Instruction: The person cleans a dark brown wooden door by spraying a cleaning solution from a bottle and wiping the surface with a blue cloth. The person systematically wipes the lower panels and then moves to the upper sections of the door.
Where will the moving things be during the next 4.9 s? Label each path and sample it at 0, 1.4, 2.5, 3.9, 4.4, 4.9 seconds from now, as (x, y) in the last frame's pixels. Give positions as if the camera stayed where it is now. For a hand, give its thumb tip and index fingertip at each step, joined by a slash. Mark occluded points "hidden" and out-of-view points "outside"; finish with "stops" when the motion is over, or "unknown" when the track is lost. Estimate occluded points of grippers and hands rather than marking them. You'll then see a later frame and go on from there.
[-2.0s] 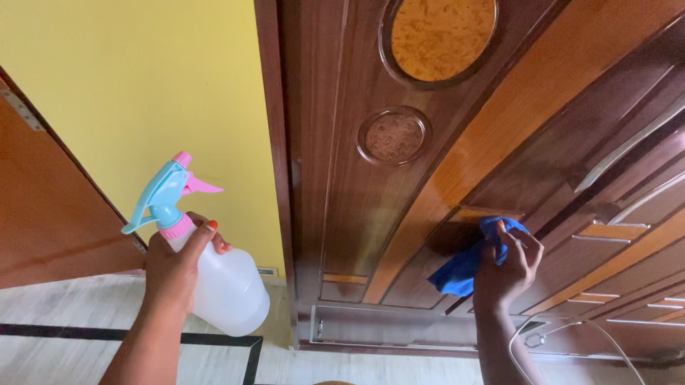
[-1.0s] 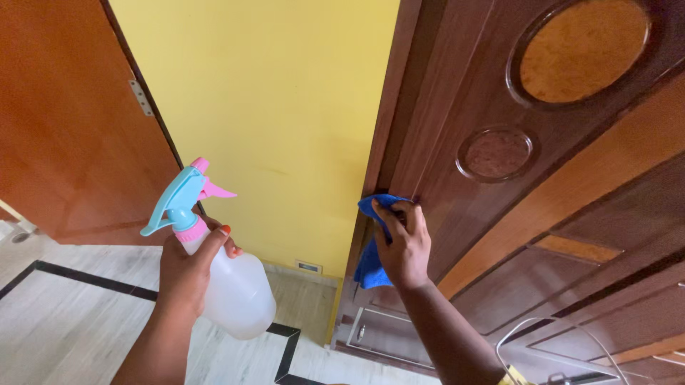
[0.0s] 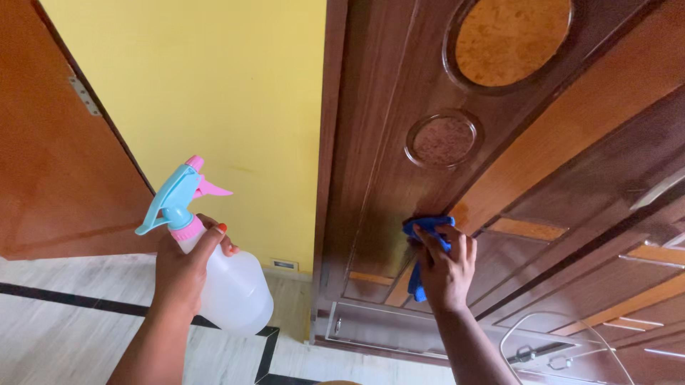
white spray bottle with blue and pink trigger: (218, 272) (239, 268) (244, 264) (242, 268) (242, 272) (239, 276)
blue cloth: (422, 253) (506, 295) (513, 297) (463, 297) (452, 290) (451, 282)
left hand: (221, 229)/(216, 232) (244, 227)/(240, 228) (250, 226)/(242, 227) (247, 229)/(239, 229) (244, 232)/(237, 233) (240, 233)/(235, 236)
right hand: (419, 245)/(420, 228) (517, 283)/(535, 260) (537, 276)/(545, 262) (472, 279)/(469, 259) (456, 274)/(451, 251) (451, 269)/(452, 241)

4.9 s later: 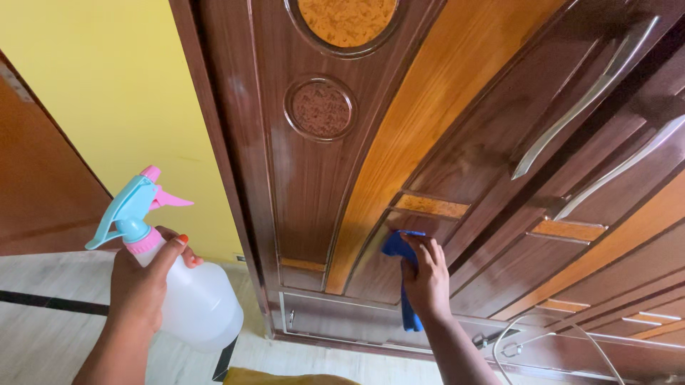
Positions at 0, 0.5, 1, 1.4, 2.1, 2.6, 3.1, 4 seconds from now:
white spray bottle with blue and pink trigger: (184, 284) (183, 286) (180, 289) (177, 291) (177, 294) (174, 297) stops
blue cloth: (406, 273) (393, 266) (397, 249) (392, 244) (384, 235) (383, 226) (372, 230) (368, 231)
left hand: (183, 240)/(178, 243) (181, 242)/(179, 245) (181, 243)/(177, 246) (178, 244)/(175, 249) (173, 248)/(174, 250) (173, 250)/(174, 254) (169, 250)/(169, 254) (167, 253)/(166, 258)
right hand: (406, 260)/(405, 233) (394, 260)/(389, 235) (402, 248)/(395, 224) (399, 251)/(390, 226) (387, 243)/(374, 221) (386, 233)/(375, 213) (376, 240)/(359, 219) (358, 240)/(337, 218)

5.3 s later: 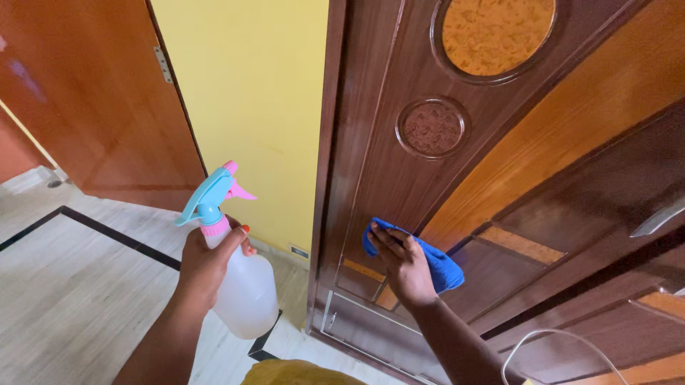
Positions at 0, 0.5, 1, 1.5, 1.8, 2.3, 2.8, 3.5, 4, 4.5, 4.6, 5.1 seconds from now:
white spray bottle with blue and pink trigger: (237, 274) (224, 276) (211, 272) (201, 268) (191, 266) (193, 270) (193, 270) (192, 268) (190, 270) (193, 272) (194, 273) (192, 283)
blue cloth: (417, 255) (412, 235) (390, 238) (362, 284) (372, 261) (366, 259) (366, 282) (374, 288) (389, 255) (362, 278) (363, 278) (405, 297)
left hand: (244, 230)/(243, 235) (231, 236)/(231, 239) (222, 233)/(219, 237) (216, 227)/(214, 232) (205, 228)/(204, 231) (206, 233)/(205, 236) (206, 233)/(205, 235) (207, 232)/(205, 232) (205, 234)/(202, 237) (207, 236)/(205, 238) (207, 237)/(205, 239) (204, 246)/(203, 248)
right hand: (389, 260)/(370, 231) (388, 240)/(370, 212) (382, 247)/(365, 220) (353, 275)/(335, 250) (358, 267)/(336, 238) (352, 263)/(335, 241) (344, 279)/(327, 259) (343, 286)/(327, 266) (370, 256)/(357, 236) (328, 278)/(313, 259) (331, 282)/(316, 262) (396, 299)/(382, 275)

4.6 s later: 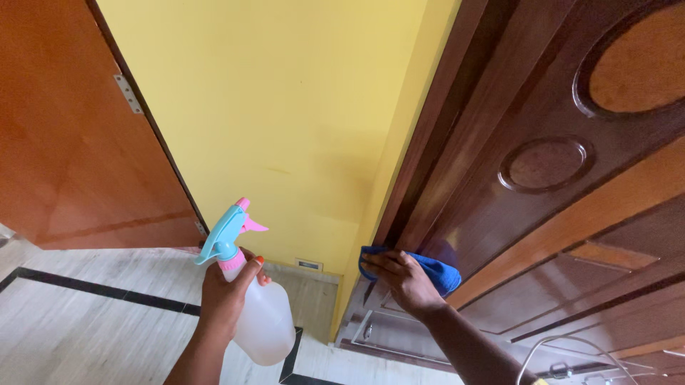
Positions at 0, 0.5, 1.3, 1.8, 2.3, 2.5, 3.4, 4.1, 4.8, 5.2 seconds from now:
white spray bottle with blue and pink trigger: (254, 303) (253, 313) (253, 309) (253, 308) (255, 308) (256, 308) (261, 306) (264, 303) (277, 299) (282, 297)
blue cloth: (418, 269) (470, 281) (436, 269) (442, 285) (441, 295) (428, 296) (455, 301) (462, 308) (452, 315) (466, 312)
left hand: (258, 262)/(255, 264) (255, 271)/(253, 273) (258, 269)/(256, 269) (257, 268)/(254, 270) (261, 269)/(257, 270) (262, 269)/(259, 270) (266, 267)/(263, 268) (270, 263)/(267, 265) (281, 261)/(279, 261) (287, 258)/(284, 260)
right hand: (385, 279)/(367, 262) (458, 284)/(443, 263) (416, 275)/(405, 251) (430, 289)/(416, 268) (445, 295)/(447, 263) (431, 288)/(435, 267) (461, 282)/(475, 279) (470, 287)/(480, 284) (456, 291)/(467, 288) (475, 295)/(486, 284)

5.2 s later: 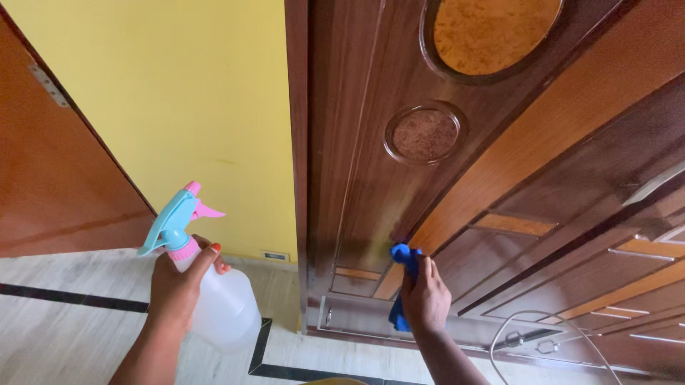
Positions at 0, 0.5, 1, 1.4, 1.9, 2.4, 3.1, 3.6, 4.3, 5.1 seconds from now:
blue cloth: (402, 284) (410, 290) (415, 292) (427, 283) (433, 284) (431, 277) (424, 277) (432, 273) (436, 282) (435, 296)
right hand: (409, 268)/(418, 257) (415, 271)/(424, 262) (421, 271)/(430, 266) (432, 266)/(443, 257) (438, 265)/(450, 255) (435, 259)/(445, 252) (427, 258)/(440, 251) (435, 255)/(447, 249) (440, 264)/(453, 258) (435, 273)/(446, 267)

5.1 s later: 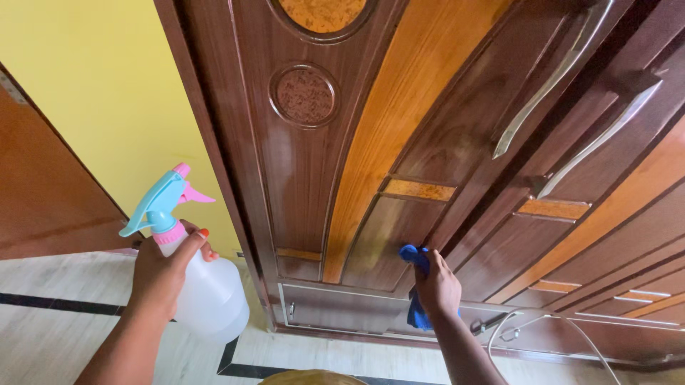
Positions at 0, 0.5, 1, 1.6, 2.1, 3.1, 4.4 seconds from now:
blue cloth: (416, 284) (437, 270) (441, 267) (434, 286) (437, 295) (405, 289) (426, 286)
left hand: (202, 235)/(202, 238) (205, 237)/(204, 241) (204, 238)/(202, 237) (201, 238)/(201, 237) (201, 242)/(199, 246) (208, 243)/(202, 244) (190, 247)/(187, 250)
right hand: (416, 262)/(427, 256) (443, 255)/(455, 245) (450, 249)/(462, 239) (445, 258)/(455, 260) (454, 258)/(463, 261) (421, 258)/(429, 258) (446, 258)/(460, 257)

